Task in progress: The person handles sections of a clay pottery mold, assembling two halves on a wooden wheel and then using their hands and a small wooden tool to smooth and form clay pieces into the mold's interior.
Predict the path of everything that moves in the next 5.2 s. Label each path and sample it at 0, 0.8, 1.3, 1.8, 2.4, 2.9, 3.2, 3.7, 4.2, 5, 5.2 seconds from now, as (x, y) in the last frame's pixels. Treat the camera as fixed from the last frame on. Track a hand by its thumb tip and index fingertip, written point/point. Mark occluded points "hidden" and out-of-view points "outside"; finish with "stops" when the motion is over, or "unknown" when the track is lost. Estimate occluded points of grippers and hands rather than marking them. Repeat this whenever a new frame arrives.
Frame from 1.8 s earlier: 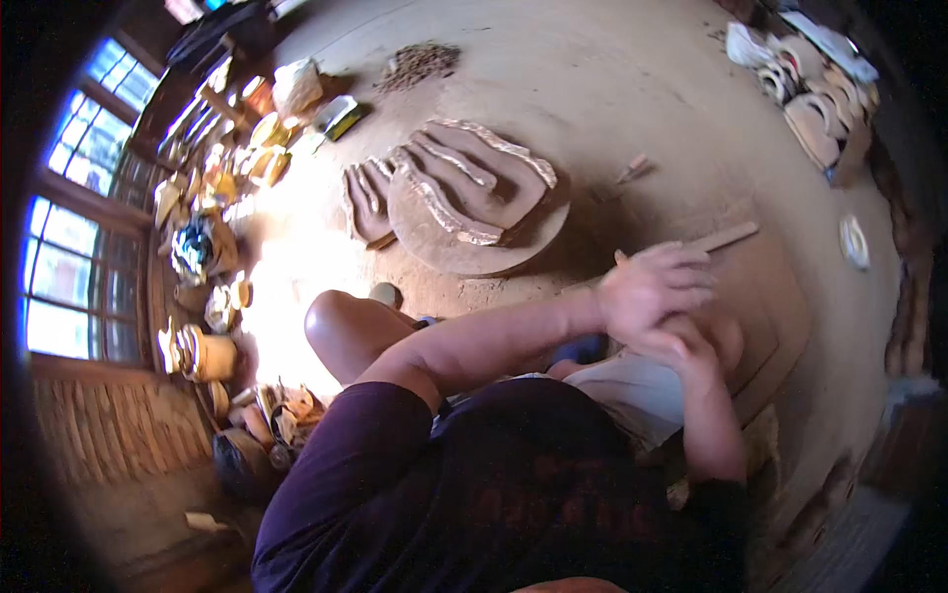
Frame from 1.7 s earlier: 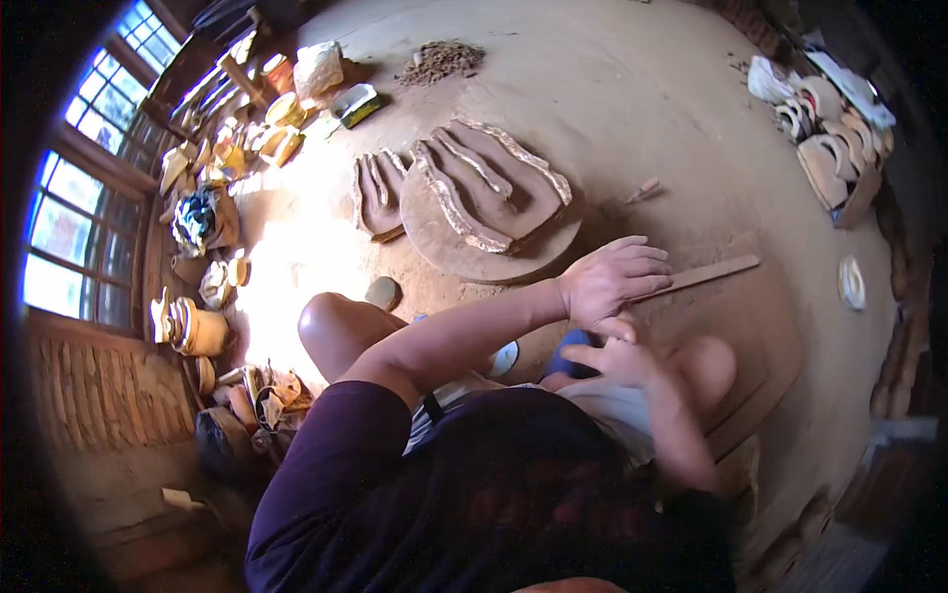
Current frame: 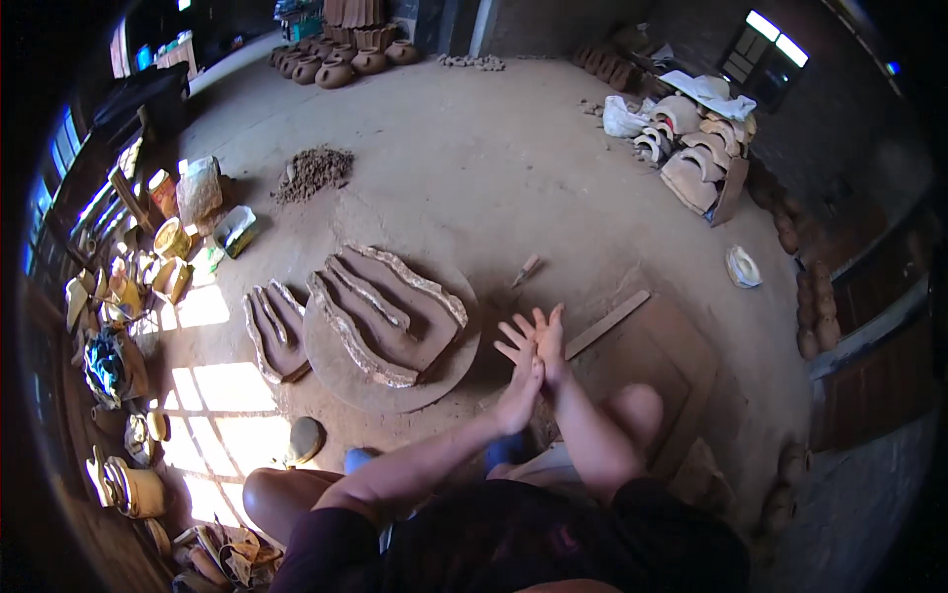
clay-lined plaster mold half: (277, 331) (277, 331) (277, 331) (277, 331) (278, 337) (283, 333) (267, 330) (253, 356) (189, 349) (308, 278) (296, 354)
round wooden pottery wheel: (393, 338) (393, 338) (393, 338) (393, 338) (393, 338) (393, 339) (381, 339) (388, 335) (387, 382) stops
left hand: (532, 362)/(532, 330) (487, 314)/(515, 328) (531, 279)/(539, 273) (228, 321)/(231, 329) (253, 364)/(262, 371) (261, 352)/(275, 347) (243, 341)/(252, 352) (224, 360)/(226, 378) (160, 433)/(165, 418) (192, 379)/(242, 311) (242, 338)/(291, 290)
right hand: (562, 305)/(532, 311) (512, 341)/(518, 319) (540, 312)/(542, 285) (534, 374)/(538, 368) (472, 317)/(477, 300) (465, 331)/(469, 336) (442, 353)/(449, 353) (440, 357)/(451, 363) (375, 327)/(362, 323) (445, 290)/(394, 288) (416, 331)/(373, 335)

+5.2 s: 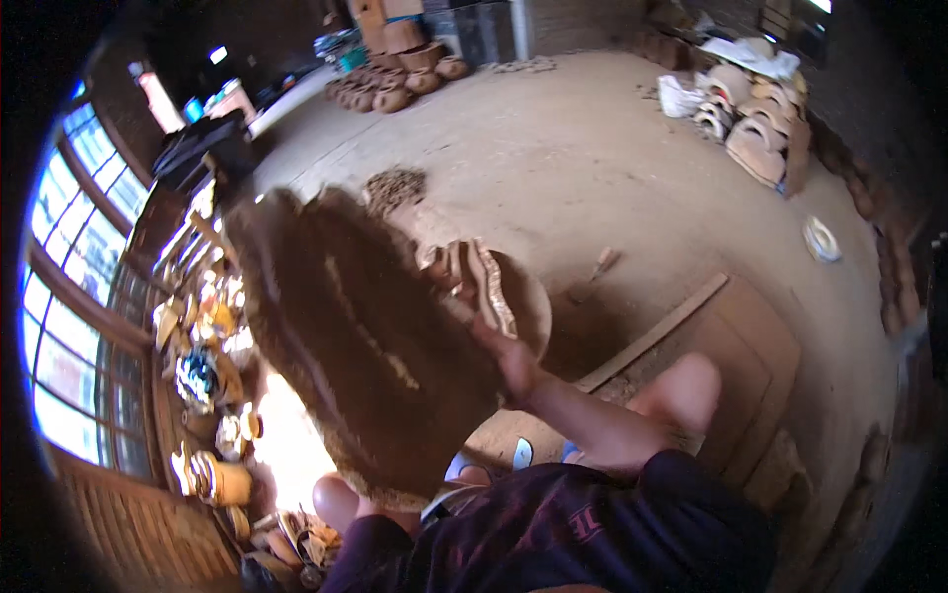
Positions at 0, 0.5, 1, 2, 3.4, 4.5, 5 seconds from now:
clay-lined plaster mold half: (370, 341) (320, 338) (307, 253) (464, 285) (475, 303) stops
left hand: (319, 327)/(363, 288) (297, 309)/(336, 265) (283, 299)/(264, 264) (421, 263)/(405, 262) (437, 268)/(431, 285) (437, 298)/(428, 313) (428, 292)/(425, 313)
right hand: (475, 317)/(440, 323) (385, 333)/(380, 217) (352, 327)/(397, 229) (474, 261)/(481, 257) (480, 268)/(489, 275) (484, 262)/(474, 275) (473, 261)/(474, 272)

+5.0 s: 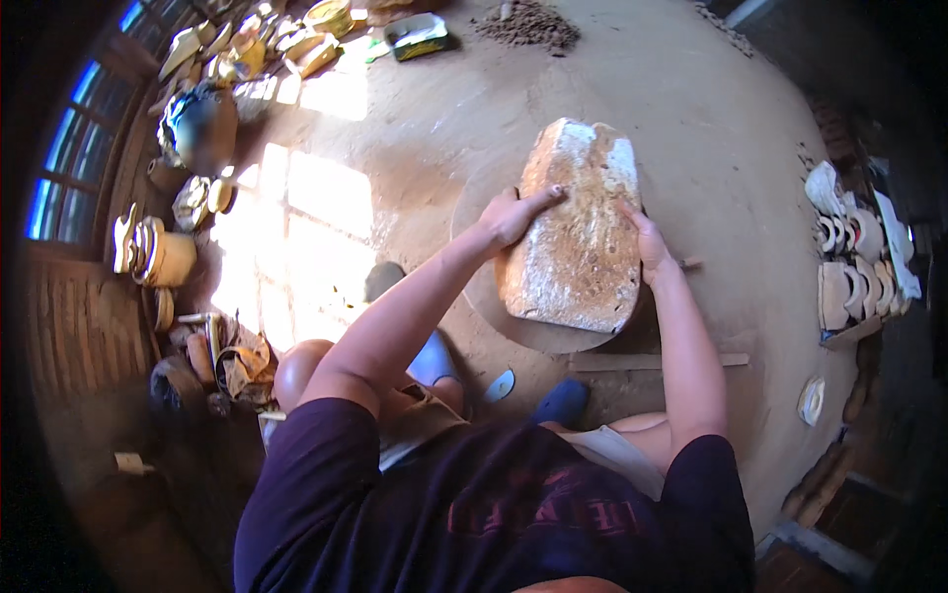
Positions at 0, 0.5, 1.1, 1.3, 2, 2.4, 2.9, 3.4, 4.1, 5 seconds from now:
clay-lined plaster mold half: (573, 225) (574, 228) (631, 220) (631, 236) (639, 238) (651, 251) (655, 251) (620, 234) (594, 215) (614, 220)
clay-lined plaster mold half: hidden hidden (641, 126) (641, 142) (659, 143) (667, 151) (669, 154) (639, 137) (592, 116) (630, 130)
left hand: (559, 196)/(522, 202) (569, 178)/(565, 190) (587, 247)/(538, 154) (583, 272)/(534, 168) (653, 231)/(602, 115) (654, 249)/(592, 119) (656, 246)/(598, 119) (552, 210)/(533, 156) (488, 198)/(511, 178) (559, 260)/(528, 170)
right hand: (626, 201)/(606, 203) (623, 190)/(604, 180) (673, 262)/(689, 197) (673, 296)/(685, 217) (732, 186)/(701, 154) (746, 217)/(706, 165) (733, 208)/(718, 177) (736, 240)/(691, 194) (639, 248)/(636, 228) (656, 298)/(677, 219)

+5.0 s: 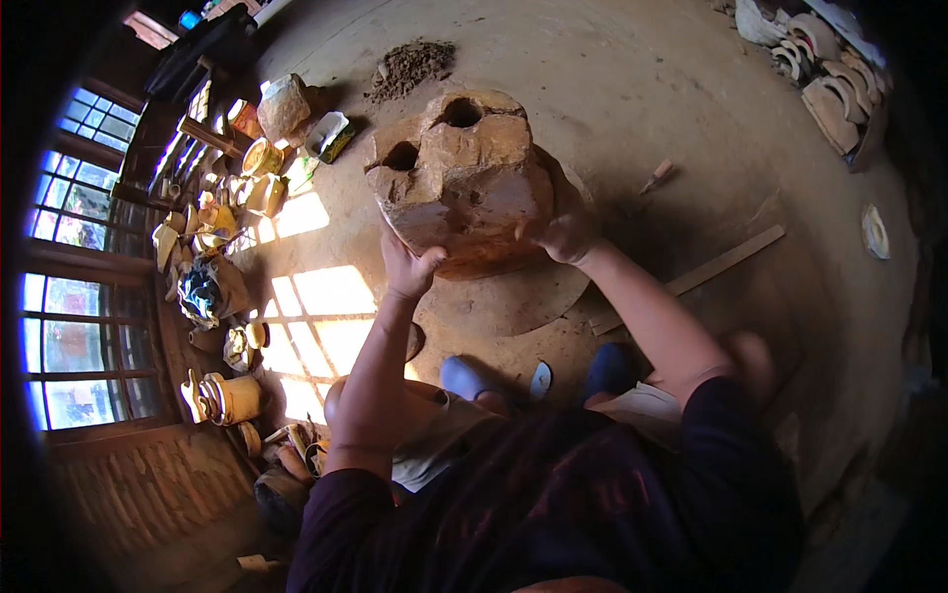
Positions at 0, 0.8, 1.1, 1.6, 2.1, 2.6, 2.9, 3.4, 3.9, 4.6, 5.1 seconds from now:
clay-lined plaster mold half: (467, 193) (479, 204) (494, 208) (485, 210) (473, 221) (473, 217) (471, 213) (490, 212) (487, 214) (506, 222) (503, 220)
clay-lined plaster mold half: (430, 119) hidden hidden hidden hidden hidden hidden hidden hidden (547, 283) (547, 283)
left hand: (446, 253)/(403, 200) (440, 208)/(435, 237) (450, 202)/(442, 237) (453, 235)/(450, 233) (457, 242)/(448, 243) (461, 227)/(429, 213) (454, 232)/(423, 215) (457, 234)/(433, 213) (450, 234)/(436, 212) (523, 247)/(505, 199) (526, 249)/(505, 205)
right hand: (521, 231)/(527, 148) (505, 195)/(532, 197) (513, 191)/(545, 195) (487, 160)/(497, 205) (422, 172)/(444, 210) (409, 97)/(427, 133) (443, 65)/(449, 108) (491, 106)/(497, 146) (531, 155)/(531, 191) (562, 315)/(556, 303) (535, 318)/(528, 305)

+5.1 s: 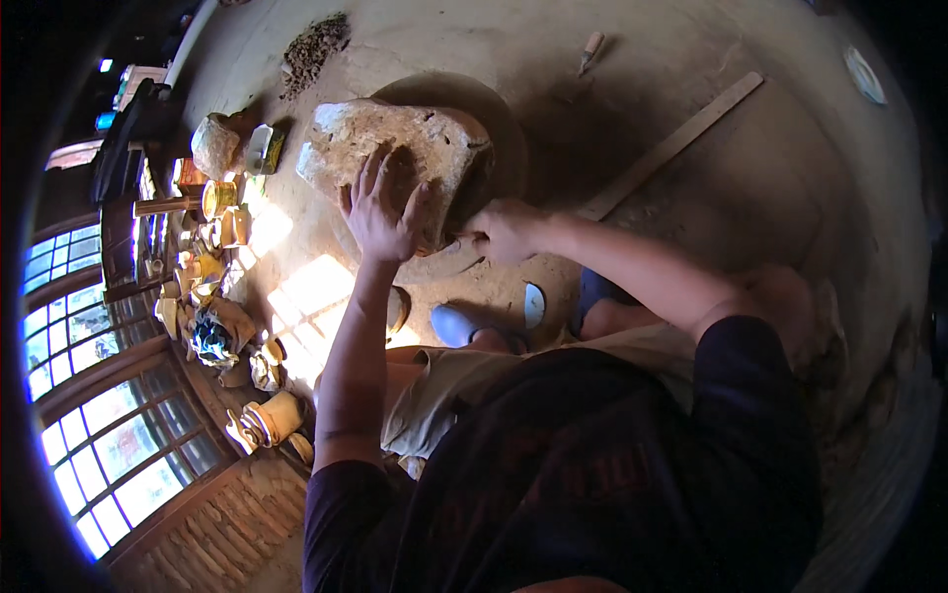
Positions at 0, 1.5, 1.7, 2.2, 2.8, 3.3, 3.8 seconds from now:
left hand: (427, 186)/(393, 150) (462, 192)/(403, 136) (463, 193)/(406, 134) (425, 204)/(386, 147) (421, 207)/(390, 143) (436, 220)/(408, 148) (441, 219)/(400, 152)
right hand: (477, 248)/(467, 237) (509, 161)/(509, 159) (518, 146)/(514, 144) (775, 192)/(764, 181) (832, 458)/(829, 484) (829, 463)/(826, 474) (821, 431)/(821, 448)

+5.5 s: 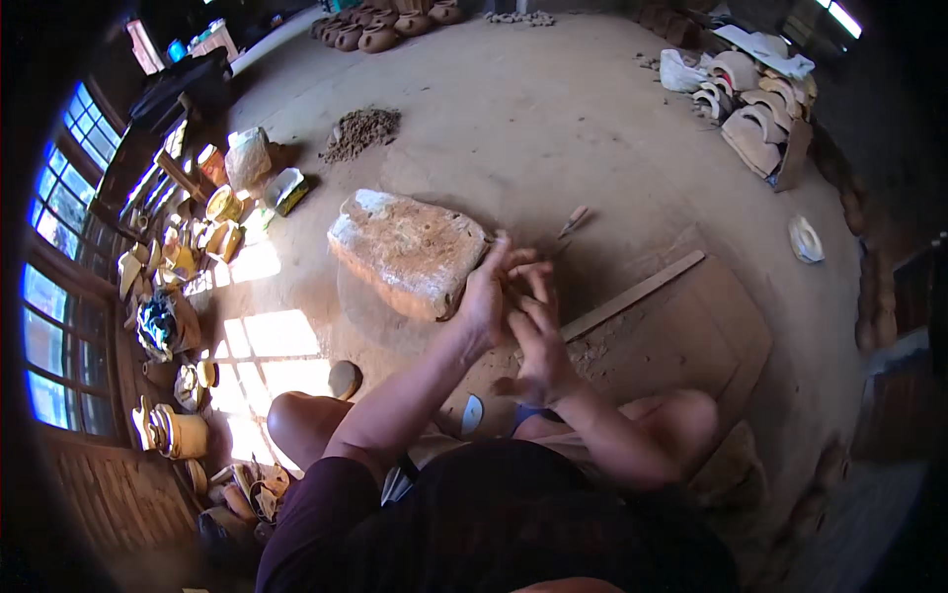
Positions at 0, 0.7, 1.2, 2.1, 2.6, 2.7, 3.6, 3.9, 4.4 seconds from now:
clay-lined plaster mold half: (407, 249) (407, 249) (407, 249) (428, 249) stops
lump of wet brown clay: (515, 294) (529, 333) (519, 351) (430, 230) (418, 243) (419, 242) (430, 246) stops
left hand: (494, 240)/(527, 252) (502, 271)/(557, 315) (528, 334)/(519, 346) (451, 228)/(446, 229) (432, 247)/(424, 235) (433, 248)/(425, 235) (457, 269)/(436, 238) (450, 268)/(431, 235) (447, 246)/(427, 226)
right hand: (535, 359)/(531, 304) (521, 322)/(539, 317) (519, 359)/(534, 340) (541, 305)/(542, 297) (465, 326)/(463, 304) (458, 337)/(457, 317) (435, 347)/(421, 330) (444, 354)/(435, 336) (465, 318)/(477, 318)

